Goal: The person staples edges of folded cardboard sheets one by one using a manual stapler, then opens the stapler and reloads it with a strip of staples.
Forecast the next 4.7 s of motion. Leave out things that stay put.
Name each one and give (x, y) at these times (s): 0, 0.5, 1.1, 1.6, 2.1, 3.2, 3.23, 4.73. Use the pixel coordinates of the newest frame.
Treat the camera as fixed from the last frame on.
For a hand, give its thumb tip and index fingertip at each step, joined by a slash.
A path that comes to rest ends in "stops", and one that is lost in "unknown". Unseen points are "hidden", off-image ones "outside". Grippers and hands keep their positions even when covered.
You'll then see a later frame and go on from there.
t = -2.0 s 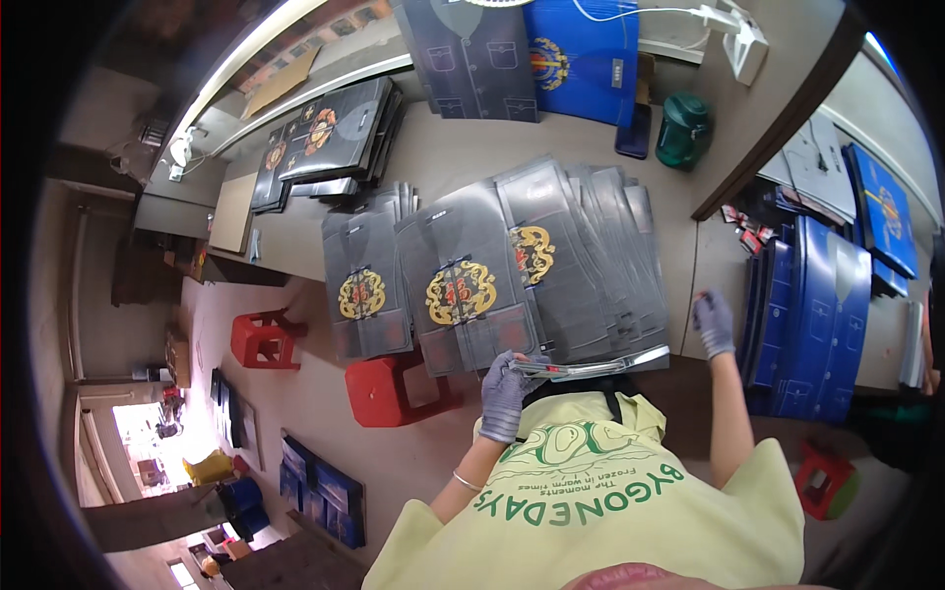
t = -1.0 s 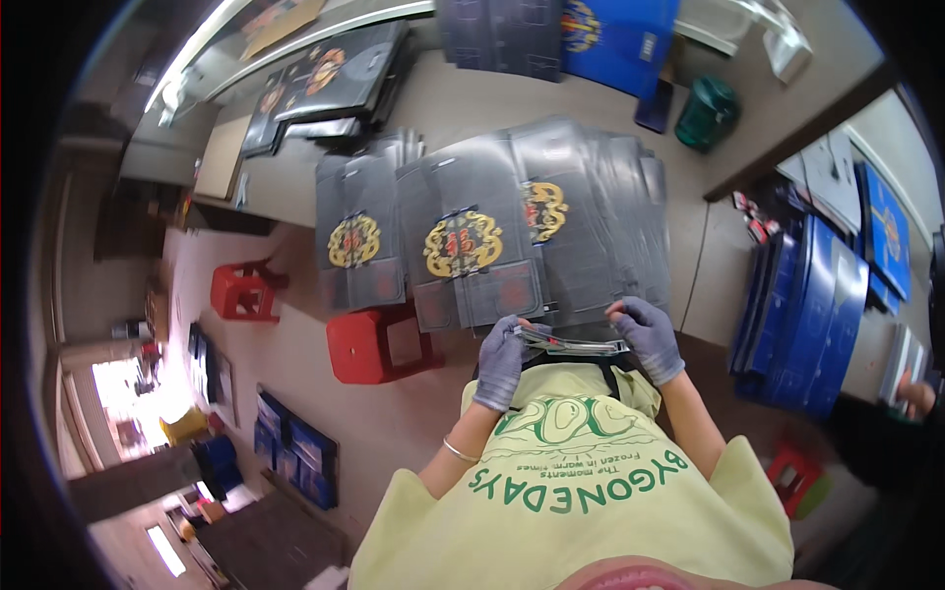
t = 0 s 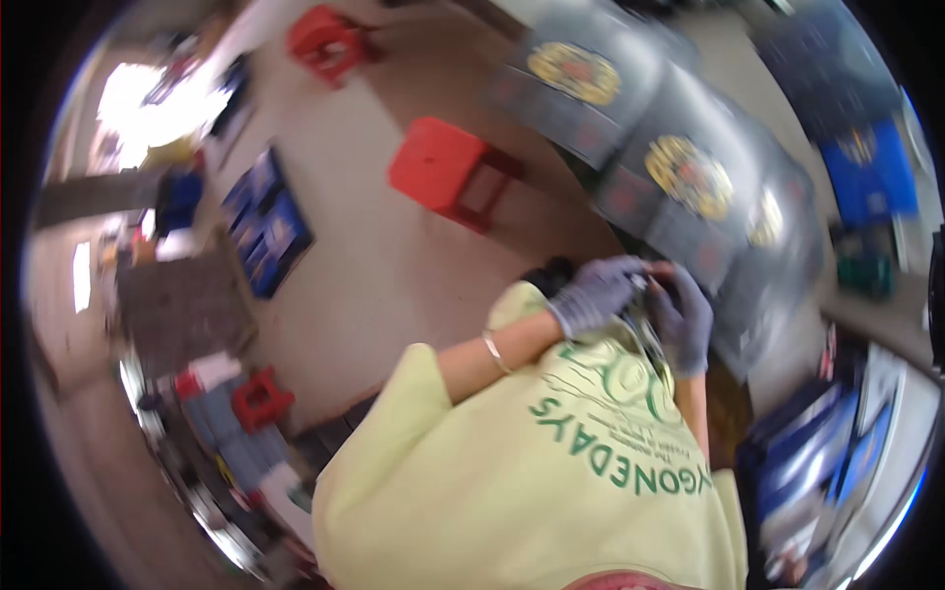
long silver metal stapler: (645, 330) (625, 299) (647, 328) (655, 326) (697, 361) (703, 375) (707, 378) (574, 374)
strip of staples: (694, 316) (635, 300) (638, 298) (648, 289) hidden hidden hidden hidden
left hand: (635, 282)/(649, 269) (620, 301)/(632, 292) (617, 280)/(632, 285) (622, 278)/(635, 279) (638, 280)/(653, 279) (675, 313)/(683, 308) (682, 306)/(688, 304) (657, 340)/(642, 347)
right hand: (655, 285)/(656, 270) (634, 314)/(641, 299) (634, 308)/(643, 298) (641, 298)/(648, 284) (649, 283)/(659, 271) (763, 307)/(768, 301) (765, 301)/(771, 295) (614, 426)/(616, 426)

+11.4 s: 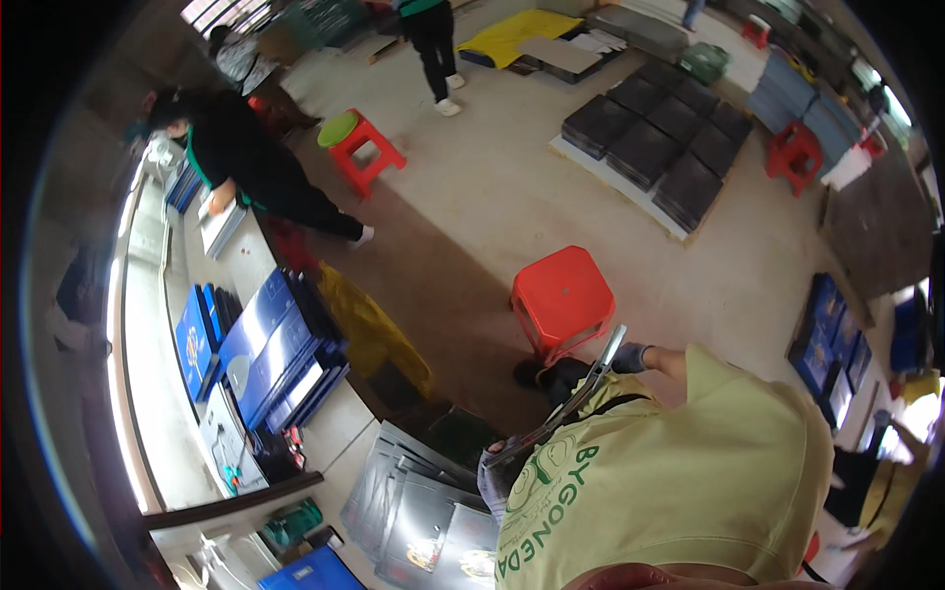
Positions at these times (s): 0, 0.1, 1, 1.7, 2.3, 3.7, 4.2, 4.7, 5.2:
long silver metal stapler: hidden hidden (516, 501) (484, 515) (484, 517) (543, 562) (544, 555) (529, 555) (518, 554)
right hand: (616, 374)/(615, 371) (612, 372)/(611, 369) (373, 447)/(375, 440) (303, 558)/(302, 555) (377, 520)/(379, 523) (538, 563)/(533, 572) (538, 558)/(534, 568) (523, 560)/(518, 567) (513, 560)/(510, 566)

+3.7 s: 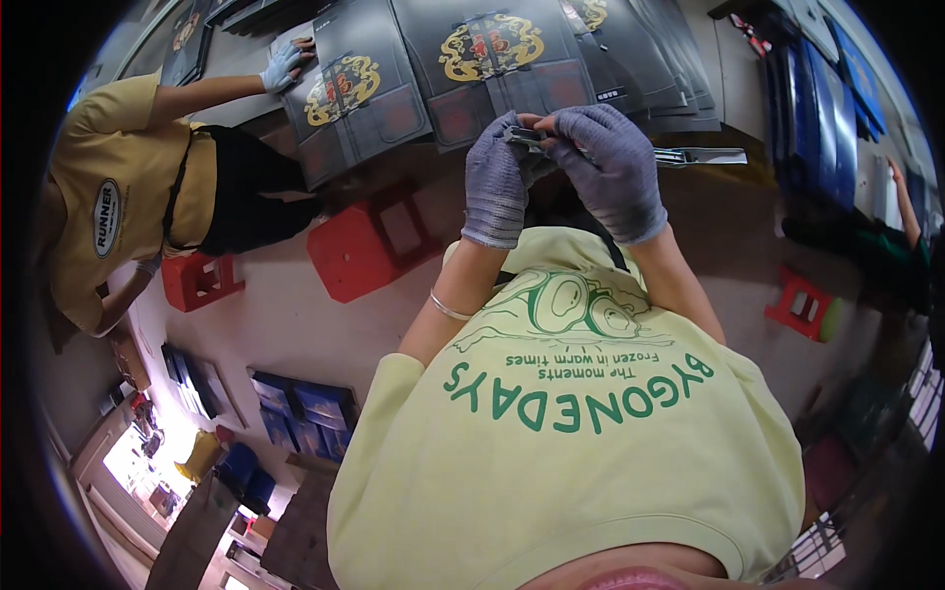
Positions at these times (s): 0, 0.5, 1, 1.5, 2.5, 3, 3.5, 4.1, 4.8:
long silver metal stapler: (532, 140) (540, 151) (552, 132) (564, 123) (672, 148) (560, 128) (545, 124) (551, 131) (558, 126)
left hand: (546, 138)/(546, 126) (550, 145)/(553, 136) (569, 139)/(561, 121) (559, 120)/(567, 112) (559, 130)/(555, 113) (540, 121)/(555, 119) (535, 115)/(553, 114) (511, 108)/(531, 111) (483, 125)/(486, 116)
right hand: (552, 144)/(547, 126) (562, 153)/(553, 134) (571, 131)/(567, 115) (581, 121)/(575, 107) (568, 118)/(570, 103) (571, 124)/(558, 105) (564, 129)/(555, 112) (555, 105)/(546, 90) (595, 34)/(596, 32)

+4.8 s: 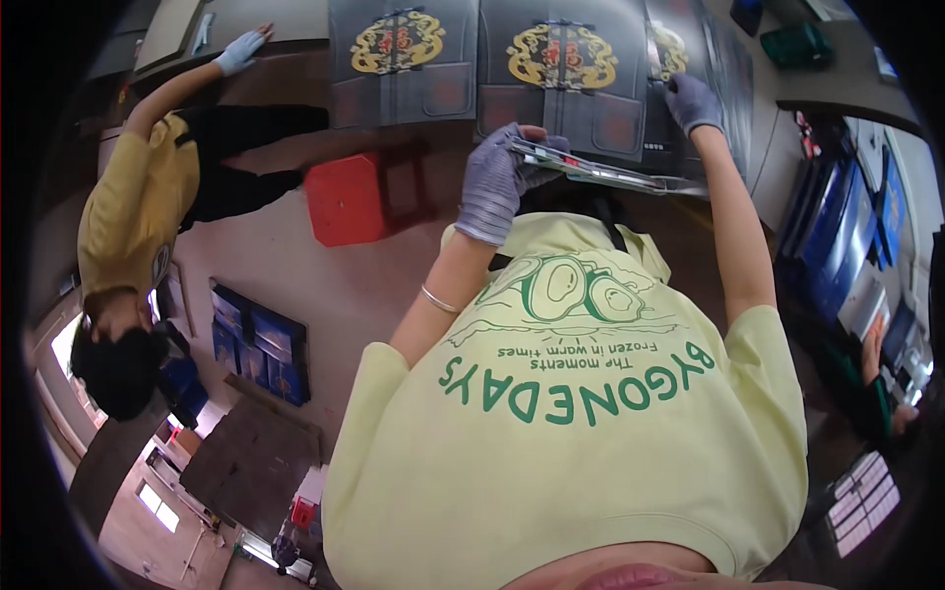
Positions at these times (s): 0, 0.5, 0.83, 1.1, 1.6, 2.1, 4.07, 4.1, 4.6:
long silver metal stapler: (608, 173) (534, 146) (545, 208) (570, 195) (579, 207) (599, 196) (528, 195) (532, 199) (490, 284)
left hand: (539, 145)/(544, 135) (543, 147)/(544, 132) (514, 164)/(520, 155) (491, 193)/(494, 179) (506, 217)/(507, 207) (526, 173)/(542, 167) (462, 198)/(465, 187) (456, 206)/(458, 195) (451, 264)/(446, 256)
right hand: (668, 86)/(669, 83) (565, 145)/(562, 131) (497, 211)/(467, 201) (481, 434)/(450, 470) (544, 337)/(516, 352) (614, 224)/(604, 210) (466, 423)/(432, 445) (480, 433)/(450, 456) (507, 411)/(488, 425)

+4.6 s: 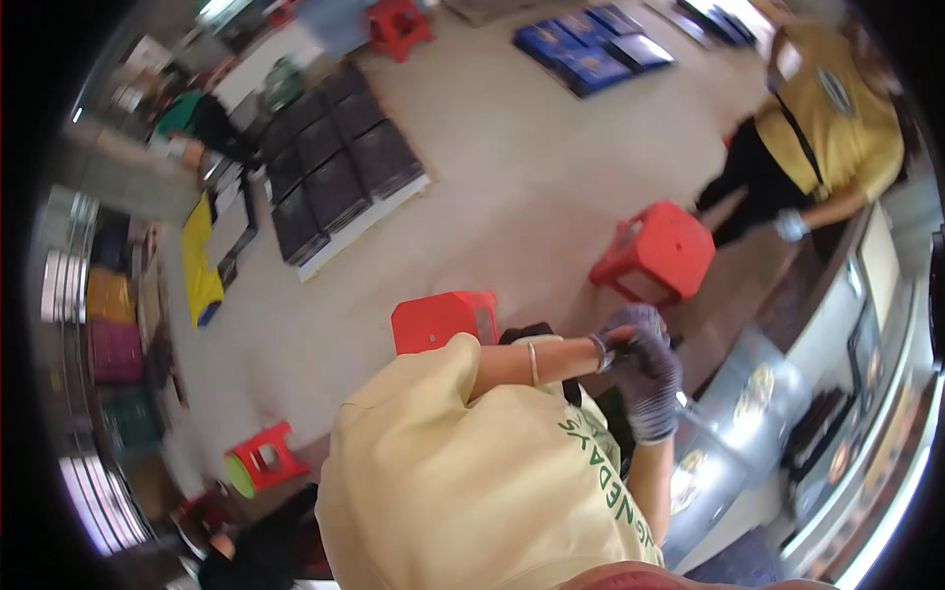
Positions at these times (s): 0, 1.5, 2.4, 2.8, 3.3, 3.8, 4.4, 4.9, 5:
long silver metal stapler: (684, 403) (600, 473) (570, 493) (571, 506) (587, 503) (585, 480) (537, 405) (548, 353) (544, 354)
left hand: (667, 351)/(667, 346) (621, 443)/(626, 439) (644, 432)/(636, 444) (638, 448)/(630, 462) (640, 435)/(637, 447) (597, 420)/(597, 426) (497, 354)/(500, 356) (522, 298)/(519, 301) (524, 302)/(522, 304)
right hand: (608, 363)/(613, 342) (594, 480)/(595, 478) outside outside outside (600, 550)/(608, 545) (595, 459)/(595, 455) (588, 421)/(588, 418) (586, 425)/(586, 421)

